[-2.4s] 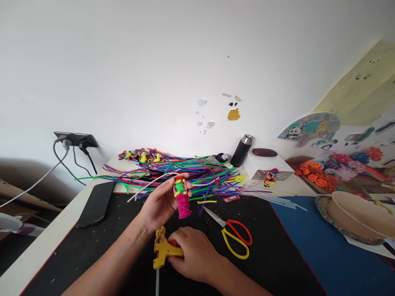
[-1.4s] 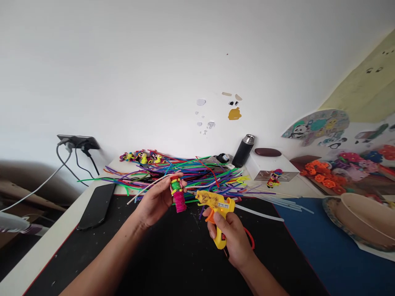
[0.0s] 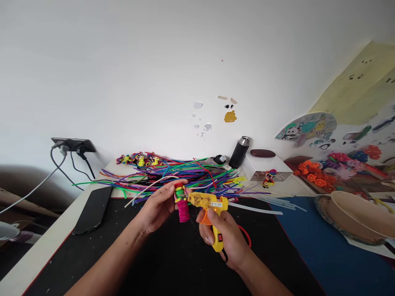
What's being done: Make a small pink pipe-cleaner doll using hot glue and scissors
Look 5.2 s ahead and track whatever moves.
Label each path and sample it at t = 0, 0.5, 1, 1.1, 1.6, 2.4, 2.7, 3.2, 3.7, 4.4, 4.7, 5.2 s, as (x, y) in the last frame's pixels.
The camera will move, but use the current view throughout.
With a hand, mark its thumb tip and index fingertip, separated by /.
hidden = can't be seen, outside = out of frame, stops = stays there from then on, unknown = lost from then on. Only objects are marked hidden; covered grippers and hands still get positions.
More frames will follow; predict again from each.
right hand: (208, 205)/(197, 222) (206, 201)/(204, 224) (204, 201)/(205, 226) (204, 201)/(204, 226) (203, 202)/(201, 223) (202, 204)/(201, 226) (202, 203)/(202, 225) (202, 203)/(204, 226) (204, 203)/(209, 230) (199, 204)/(204, 228) (201, 205)/(205, 229) (202, 204)/(207, 229)

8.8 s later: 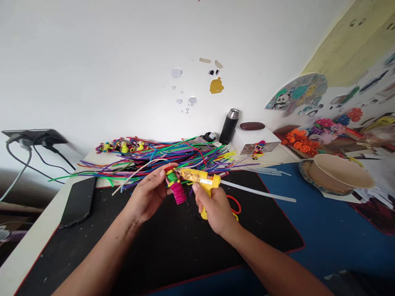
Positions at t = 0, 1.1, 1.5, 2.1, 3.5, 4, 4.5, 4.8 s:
yellow hot glue gun: (203, 179) (204, 181) (204, 182) (208, 182) (166, 232) stops
pink and green pipe-cleaner doll: (175, 186) (176, 186) (177, 186) (175, 184) (169, 179) (179, 184) (183, 186) (184, 187)
left hand: (167, 170)/(176, 165) (168, 171)/(176, 164) (168, 169)/(177, 165) (168, 168)/(175, 163) (159, 165)/(168, 158) (175, 177)/(180, 166) (182, 182)/(186, 170) (183, 182)/(187, 171)
right hand: (192, 182)/(199, 205) (193, 183)/(201, 209) (193, 184)/(200, 208) (199, 182)/(198, 206) (177, 209)/(176, 206) (187, 178)/(188, 176) (185, 181)/(185, 174) (184, 181)/(185, 178)

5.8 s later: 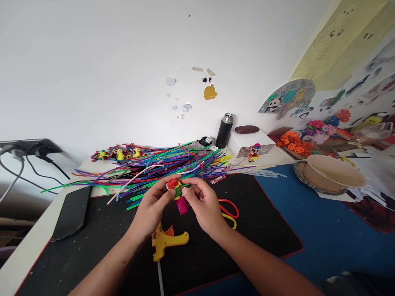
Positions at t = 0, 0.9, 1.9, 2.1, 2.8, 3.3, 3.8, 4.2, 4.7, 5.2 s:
left hand: (177, 187)/(180, 175) (176, 186)/(180, 174) (181, 188)/(183, 176) (183, 190)/(184, 178) (184, 192)/(186, 178) (183, 192)/(186, 179) (184, 192)/(186, 179) (185, 193)/(186, 179) (185, 195)/(186, 178) (174, 192)/(185, 178)
right hand: (183, 188)/(181, 184) (181, 193)/(176, 186) (182, 190)/(181, 191) (183, 189)/(183, 193) (183, 189)/(184, 193) stops

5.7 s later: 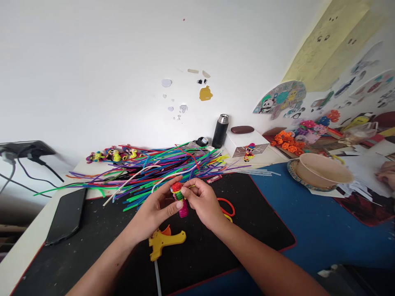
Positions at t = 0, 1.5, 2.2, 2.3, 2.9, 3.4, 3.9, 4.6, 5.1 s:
pink and green pipe-cleaner doll: (180, 199) (179, 199) (178, 201) (177, 201) (175, 201) (175, 200) (175, 199) (170, 191) (170, 189)
left hand: (184, 199)/(184, 177) (182, 197)/(184, 177) (182, 195)/(184, 179) (181, 194)/(184, 179) (179, 191)/(182, 178) (179, 189)/(180, 177) (177, 188)/(179, 178) (168, 180)/(169, 171) (167, 180)/(168, 171)
right hand: (179, 187)/(183, 191) (179, 187)/(184, 192) (178, 188)/(182, 193) (177, 188)/(182, 193) (178, 188)/(180, 193) (182, 187)/(178, 189) (182, 188)/(176, 188) (182, 195)/(178, 194) (174, 199)/(174, 198)

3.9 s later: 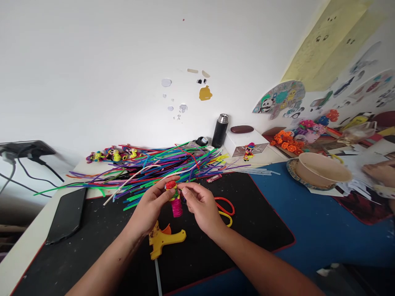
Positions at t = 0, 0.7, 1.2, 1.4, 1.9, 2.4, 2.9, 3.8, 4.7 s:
pink and green pipe-cleaner doll: (175, 198) (170, 190) (170, 188) (171, 188) (172, 188) (183, 185) (181, 187) (179, 188) (178, 191)
left hand: (177, 188)/(179, 177) (167, 179)/(169, 170) (167, 179)/(168, 170) (169, 180)/(170, 169) (173, 185)/(168, 166) (99, 159)/(91, 156) (143, 170)/(143, 171) (167, 176)/(174, 177) (171, 181)/(177, 182)
right hand: (182, 187)/(176, 187) (182, 194)/(178, 193) (174, 198)/(174, 197) (175, 197)/(175, 197) (177, 196)/(176, 198) (188, 192)/(185, 198) (190, 192)/(181, 205) (188, 193)/(181, 206) (184, 196)/(179, 208)

